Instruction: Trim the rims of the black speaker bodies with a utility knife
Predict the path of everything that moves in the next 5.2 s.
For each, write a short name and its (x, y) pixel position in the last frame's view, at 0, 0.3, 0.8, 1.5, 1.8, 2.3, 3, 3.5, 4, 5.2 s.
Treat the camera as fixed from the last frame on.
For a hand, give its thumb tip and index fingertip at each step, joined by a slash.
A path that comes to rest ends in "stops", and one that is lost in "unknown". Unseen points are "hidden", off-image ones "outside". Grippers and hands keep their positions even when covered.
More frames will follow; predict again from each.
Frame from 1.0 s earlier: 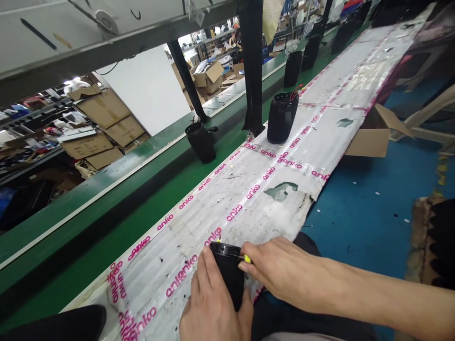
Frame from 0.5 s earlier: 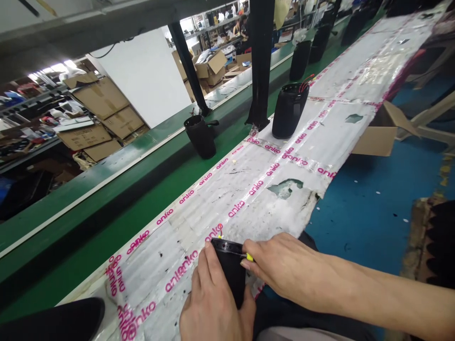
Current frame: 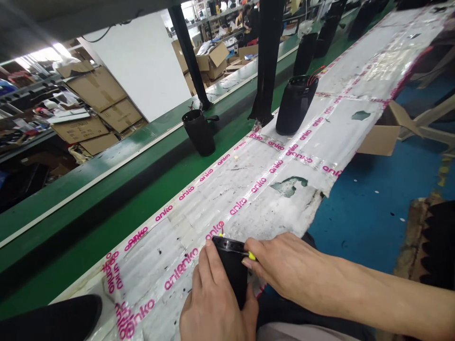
black speaker body: (233, 268) (232, 267) (228, 267) (223, 266) (226, 266) (230, 265) (228, 265) (227, 265) (226, 264) (232, 261)
yellow utility knife: (251, 256) (249, 256) (241, 254) (246, 252) (251, 252) (248, 253) (246, 252) (243, 252) (244, 252) (250, 250)
left hand: (233, 278)/(207, 242) (234, 276)/(206, 242) (230, 274)/(203, 243) (225, 273)/(201, 239) (228, 274)/(205, 238) (229, 272)/(207, 237) (229, 271)/(207, 235) (230, 270)/(205, 235) (231, 270)/(203, 237) (235, 264)/(210, 233)
right hand: (251, 262)/(258, 264) (250, 264)/(254, 262) (249, 262)/(249, 258) (246, 255)/(250, 255) (251, 257)/(258, 258) (247, 258)/(254, 259) (244, 258)/(251, 258) (244, 258)/(249, 258) (246, 258)/(249, 260) (251, 253)/(257, 257)

